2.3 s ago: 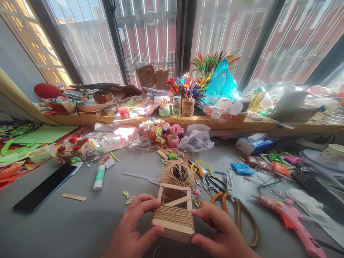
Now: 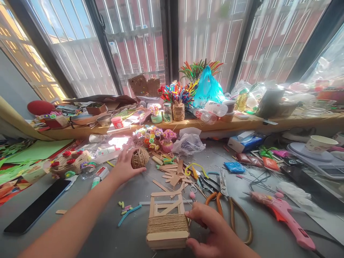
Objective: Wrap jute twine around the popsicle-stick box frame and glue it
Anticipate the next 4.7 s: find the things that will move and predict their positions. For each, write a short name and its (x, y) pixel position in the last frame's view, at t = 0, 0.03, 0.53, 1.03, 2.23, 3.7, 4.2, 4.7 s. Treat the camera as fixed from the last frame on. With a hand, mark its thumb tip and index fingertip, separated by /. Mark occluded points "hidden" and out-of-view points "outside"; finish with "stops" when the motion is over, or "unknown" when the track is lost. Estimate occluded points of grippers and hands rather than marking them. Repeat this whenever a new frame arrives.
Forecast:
ball of jute twine: (139, 158) (139, 158) (127, 160) (132, 154) (125, 164) hidden (107, 158) (107, 158)
left hand: (142, 166)/(139, 150) (143, 166)/(138, 149) (124, 153)/(122, 151) (130, 154)/(126, 147) (120, 155)/(117, 152) (146, 147)/(144, 153) (134, 170)/(136, 163) unknown

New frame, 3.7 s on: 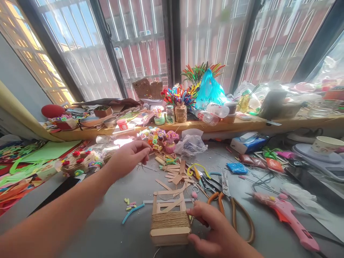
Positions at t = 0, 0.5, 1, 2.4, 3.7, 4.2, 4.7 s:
ball of jute twine: hidden (113, 158) (113, 158) (150, 182) (135, 162) (117, 162) (114, 167)
left hand: (150, 147)/(148, 152) (138, 170)/(140, 163) unknown

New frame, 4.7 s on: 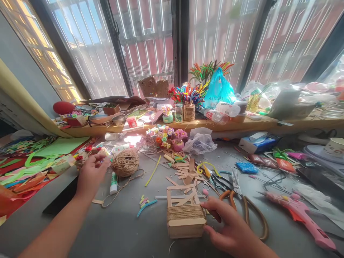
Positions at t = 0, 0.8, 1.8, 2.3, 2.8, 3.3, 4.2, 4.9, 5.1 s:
ball of jute twine: (126, 163) (129, 161) (142, 159) (142, 159) (141, 150) (138, 155) (141, 157) stops
left hand: (109, 155)/(106, 153) (120, 164)/(117, 160) unknown

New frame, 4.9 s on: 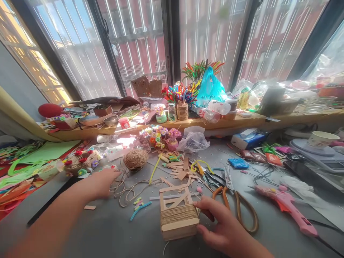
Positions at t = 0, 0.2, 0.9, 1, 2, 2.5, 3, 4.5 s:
twine-wrapped popsicle-stick box frame: (178, 213) (178, 213) (186, 212) (187, 213) (183, 207) (186, 212) (177, 207) (184, 216)
left hand: (106, 196)/(123, 177) (129, 200)/(143, 175) unknown
right hand: (203, 226)/(193, 208) (202, 225)/(193, 208) (209, 219)/(195, 203) (210, 238)/(196, 204) (201, 234)/(193, 202) (206, 240)/(196, 203) (196, 222)/(193, 208) (202, 236)/(197, 212)

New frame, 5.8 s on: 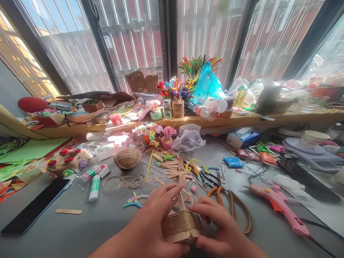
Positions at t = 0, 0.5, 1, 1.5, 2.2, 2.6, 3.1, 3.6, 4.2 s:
left hand: (182, 249)/(184, 187) (171, 257)/(170, 201) (166, 247)/(164, 207) (169, 254)/(169, 208) (186, 246)/(187, 199) (185, 239)/(185, 192) (171, 251)/(164, 204) (177, 252)/(173, 211) (187, 250)/(189, 208)
right hand: (199, 249)/(189, 211) (201, 212)/(194, 213) outside/(197, 224) outside/(196, 223) outside/(194, 224) (199, 246)/(192, 214) (203, 217)/(196, 214) outside/(198, 222) (196, 201)/(191, 202)

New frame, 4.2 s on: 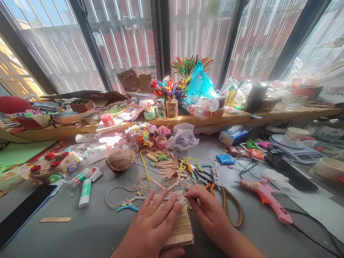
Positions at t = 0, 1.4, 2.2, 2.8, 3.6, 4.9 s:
twine-wrapped popsicle-stick box frame: (180, 225) (177, 224) (168, 223) stops
pink hot glue gun: (265, 193) (276, 202) (217, 215) (214, 213) (219, 215) (220, 213)
left hand: (182, 250)/(184, 207) (179, 249)/(183, 206) (153, 235)/(177, 208) (155, 237)/(178, 208) (155, 238)/(177, 208) (154, 233)/(176, 209)
right hand: (191, 199)/(185, 201) (266, 212)/(258, 205) (203, 228)/(185, 212) (204, 230)/(184, 216) (209, 233)/(189, 217) (212, 234)/(188, 218)

